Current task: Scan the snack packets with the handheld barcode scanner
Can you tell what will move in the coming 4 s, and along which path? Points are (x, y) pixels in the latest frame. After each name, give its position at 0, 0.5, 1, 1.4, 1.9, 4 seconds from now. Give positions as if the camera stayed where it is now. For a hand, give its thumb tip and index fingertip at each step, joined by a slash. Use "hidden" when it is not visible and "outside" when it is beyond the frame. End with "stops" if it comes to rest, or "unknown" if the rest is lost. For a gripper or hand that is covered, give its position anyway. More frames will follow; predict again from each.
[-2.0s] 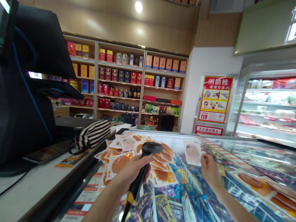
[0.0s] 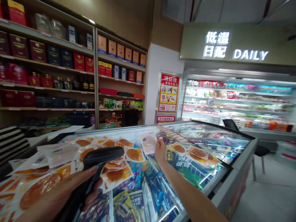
black and yellow barcode scanner: (90, 183) (91, 185) (91, 190) (75, 184) (48, 185) (87, 196)
orange and white snack packet: (149, 143) (146, 146) (146, 147) (144, 147) (112, 150) (113, 152)
right hand: (158, 143)/(155, 142) (158, 145)/(156, 145) (158, 146)/(157, 145) (156, 146)/(155, 144) (125, 153)/(120, 152) unknown

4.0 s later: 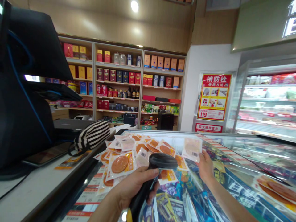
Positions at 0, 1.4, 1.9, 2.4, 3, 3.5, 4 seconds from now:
black and yellow barcode scanner: (152, 178) (133, 161) (139, 165) (145, 172) (153, 182) (154, 184) (155, 185)
orange and white snack packet: hidden (243, 173) (225, 161) (209, 151) (192, 149) stops
left hand: (158, 169)/(158, 178) (143, 154)/(140, 163) (148, 159)/(145, 166) (153, 164)/(152, 171) (160, 173)/(160, 182) (161, 176)/(161, 185) (162, 178)/(162, 187)

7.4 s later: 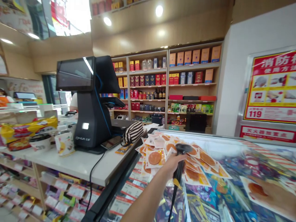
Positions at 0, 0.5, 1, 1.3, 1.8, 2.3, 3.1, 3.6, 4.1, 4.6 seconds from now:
black and yellow barcode scanner: (181, 162) (177, 160) (173, 161) (173, 166) (174, 168) (176, 166) (185, 165) (171, 156) (145, 154) (165, 159)
orange and white snack packet: hidden (260, 203) (265, 204) (265, 203) (253, 195) (261, 183) (236, 160) (229, 157) (188, 150) (193, 146)
left hand: (187, 157)/(185, 159) (183, 156)/(182, 156) (177, 157)/(178, 162) (177, 160)/(178, 164) (178, 162)/(177, 166) (179, 160)/(179, 164) (190, 157)/(191, 169) (178, 150)/(176, 158) (151, 146)/(150, 154) (173, 153)/(170, 161)

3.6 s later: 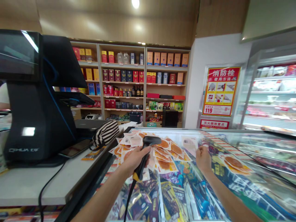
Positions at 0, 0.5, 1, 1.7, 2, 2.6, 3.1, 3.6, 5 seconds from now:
black and yellow barcode scanner: (145, 154) (119, 156) (139, 157) (149, 161) (149, 163) (149, 163) (144, 160) (145, 159) (141, 158)
orange and white snack packet: (191, 146) (160, 145) (164, 141) hidden hidden hidden hidden hidden hidden
orange and white snack packet: (234, 162) (234, 162) (230, 160) (196, 145) (194, 146) (190, 146) (186, 145) hidden (161, 142)
left hand: (151, 147)/(149, 155) (125, 147)/(124, 156) (147, 151)/(145, 159) (154, 153)/(153, 161) (155, 154)/(153, 162) (156, 154)/(155, 162) (150, 152)/(150, 159) (153, 153)/(151, 159) (149, 152)/(145, 161)
right hand: (199, 150)/(197, 149) (161, 150)/(159, 151) (224, 160)/(230, 159) (201, 146)/(199, 143) (198, 147)/(197, 144) (196, 148)/(193, 144) (191, 147)/(189, 145) unknown

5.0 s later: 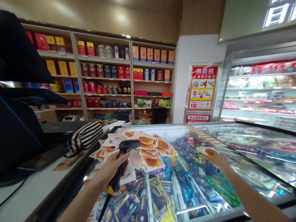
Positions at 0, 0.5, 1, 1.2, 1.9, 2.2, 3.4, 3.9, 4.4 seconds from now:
black and yellow barcode scanner: (122, 160) (120, 164) (121, 165) (123, 165) (127, 160) (113, 158) hidden hidden (167, 149)
orange and white snack packet: hidden (206, 153) (185, 137) (176, 138) (172, 137) (170, 136) (165, 142) (170, 143) (151, 153)
left hand: (131, 153)/(127, 163) (129, 156)/(126, 165) (130, 156)/(128, 163) (130, 154)/(128, 161) (135, 152)/(132, 159) (122, 147)/(120, 156) unknown

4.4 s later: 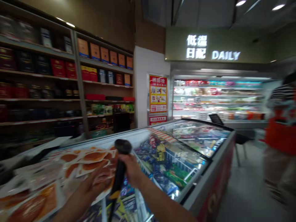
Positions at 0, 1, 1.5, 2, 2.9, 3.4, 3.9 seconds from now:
black and yellow barcode scanner: (120, 165) (126, 172) (108, 173) outside outside outside (32, 220)
orange and white snack packet: (103, 176) (62, 162) (55, 179) (44, 182) hidden hidden hidden
left hand: (101, 186)/(101, 176) (47, 163)/(54, 165) (62, 186)/(67, 172) (7, 199)/(28, 205) (15, 203)/(37, 210) (33, 202)/(46, 210) (33, 208)/(55, 205)
right hand: (121, 156)/(117, 157) (126, 162)/(119, 175) (107, 162)/(101, 168) (76, 176)/(78, 166) (127, 166)/(125, 158) (136, 160)/(134, 153) (134, 156)/(137, 148)

